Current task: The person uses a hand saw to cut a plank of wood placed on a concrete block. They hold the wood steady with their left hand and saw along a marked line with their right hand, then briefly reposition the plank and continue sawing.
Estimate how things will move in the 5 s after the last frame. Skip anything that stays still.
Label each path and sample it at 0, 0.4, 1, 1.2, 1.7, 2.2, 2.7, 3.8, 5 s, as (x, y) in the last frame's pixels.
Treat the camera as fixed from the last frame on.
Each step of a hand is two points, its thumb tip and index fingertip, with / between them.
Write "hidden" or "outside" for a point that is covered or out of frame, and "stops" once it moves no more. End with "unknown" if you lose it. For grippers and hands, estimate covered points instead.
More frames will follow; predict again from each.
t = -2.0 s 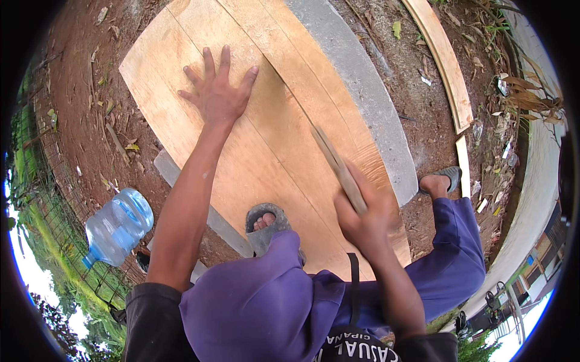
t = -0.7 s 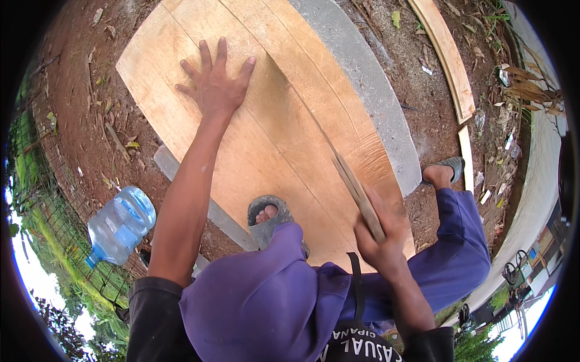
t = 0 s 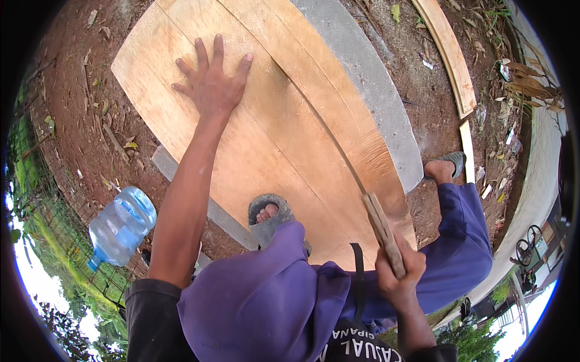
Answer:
hand saw with wooden handle: (360, 186) (349, 177) (363, 202) (316, 115) (330, 142) (335, 154) (342, 159) (331, 144) (330, 129)
right hand: (380, 247)/(388, 216) (374, 240)/(380, 207) (384, 263)/(391, 232) (336, 163)/(340, 129) (355, 202)/(358, 168) (359, 214)/(365, 182) (366, 223)/(369, 191) (353, 202)/(356, 173) (350, 186)/(353, 155)

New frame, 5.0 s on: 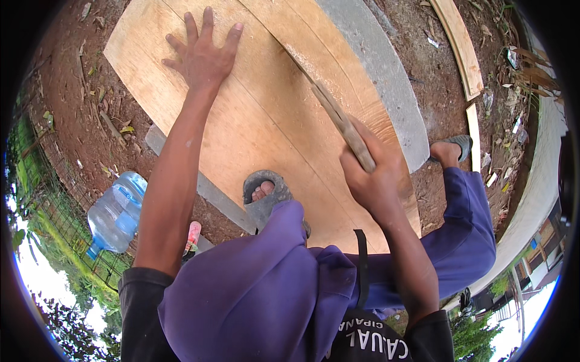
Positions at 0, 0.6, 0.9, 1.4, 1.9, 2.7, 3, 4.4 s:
hand saw with wooden handle: (326, 100) (336, 133) (353, 146) (357, 160) (359, 155) (330, 116) (317, 144) (201, 49)
right hand: (350, 161)/(353, 128) (365, 196)/(367, 160) (375, 212)/(381, 178) (377, 221)/(381, 187) (381, 220)/(387, 187) (357, 202)/(365, 167) (355, 244)/(365, 216) (237, 101)/(231, 72)

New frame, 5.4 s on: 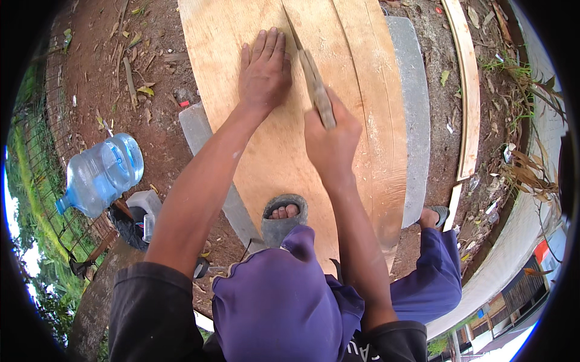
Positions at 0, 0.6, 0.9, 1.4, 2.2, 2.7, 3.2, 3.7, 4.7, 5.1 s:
hand saw with wooden handle: (307, 65) (315, 68) (333, 162) (334, 170) (311, 69) (313, 63) (319, 72) (314, 90) (319, 128) (336, 179)
right hand: (315, 128)/(323, 100) (316, 121)/(325, 95) (337, 222)/(349, 193) (336, 222)/(348, 193) (323, 126)/(330, 99) (320, 115)/(326, 89) (323, 132)/(331, 106) (325, 154)/(334, 126) (329, 184)/(338, 157) (339, 241)/(352, 213)

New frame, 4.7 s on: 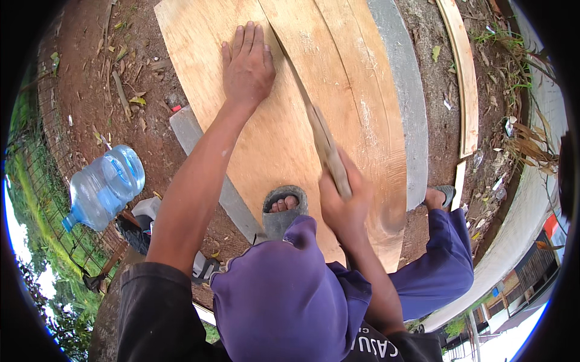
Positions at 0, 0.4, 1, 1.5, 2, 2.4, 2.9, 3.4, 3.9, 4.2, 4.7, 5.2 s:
hand saw with wooden handle: (314, 113) (335, 165) (326, 144) (331, 149) (333, 159) (329, 165) (326, 151) (321, 148) (320, 135) (313, 111) (314, 123) (320, 147)
right hand: (328, 171)/(336, 142) (343, 230)/(354, 200) (338, 202)/(347, 175) (340, 210)/(348, 181) (339, 217)/(349, 188) (345, 231)/(354, 201) (342, 222)/(352, 191) (338, 213)/(347, 182) (336, 204)/(344, 171) (330, 173)/(337, 142) (331, 183)/(338, 152) (338, 208)/(346, 176)

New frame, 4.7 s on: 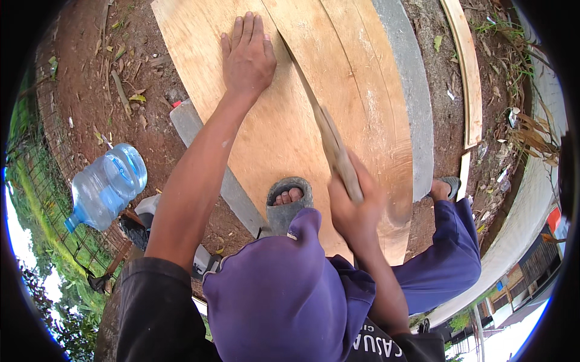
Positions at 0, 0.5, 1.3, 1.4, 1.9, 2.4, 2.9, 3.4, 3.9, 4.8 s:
hand saw with wooden handle: (320, 112) (327, 136) (327, 108) (339, 165) (334, 156) (334, 155) (336, 160) (330, 134) (325, 127) (324, 88)
right hand: (338, 173)/(345, 141) (346, 199)/(354, 165) (342, 172)/(348, 142) (356, 229)/(366, 200) (351, 219)/(361, 187) (348, 219)/(360, 186) (353, 226)/(364, 194) (343, 198)/(354, 166) (338, 188)/(347, 157) (336, 151)/(344, 123)

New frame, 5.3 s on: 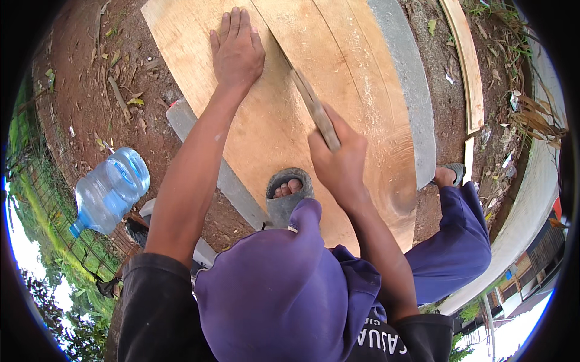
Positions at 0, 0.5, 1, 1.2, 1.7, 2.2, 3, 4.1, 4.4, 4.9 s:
hand saw with wooden handle: (301, 83) (306, 98) (310, 107) (312, 129) (312, 126) (310, 115) (322, 154) (310, 106) (342, 191) (344, 193)
right hand: (320, 150)/(327, 118) (326, 158)/(330, 127) (328, 168)/(335, 136) (336, 194)/(343, 160) (332, 189)/(339, 157) (334, 181)/(341, 152) (338, 219)/(348, 186) (324, 162)/(332, 133) (358, 262)/(371, 234) (355, 256)/(369, 229)

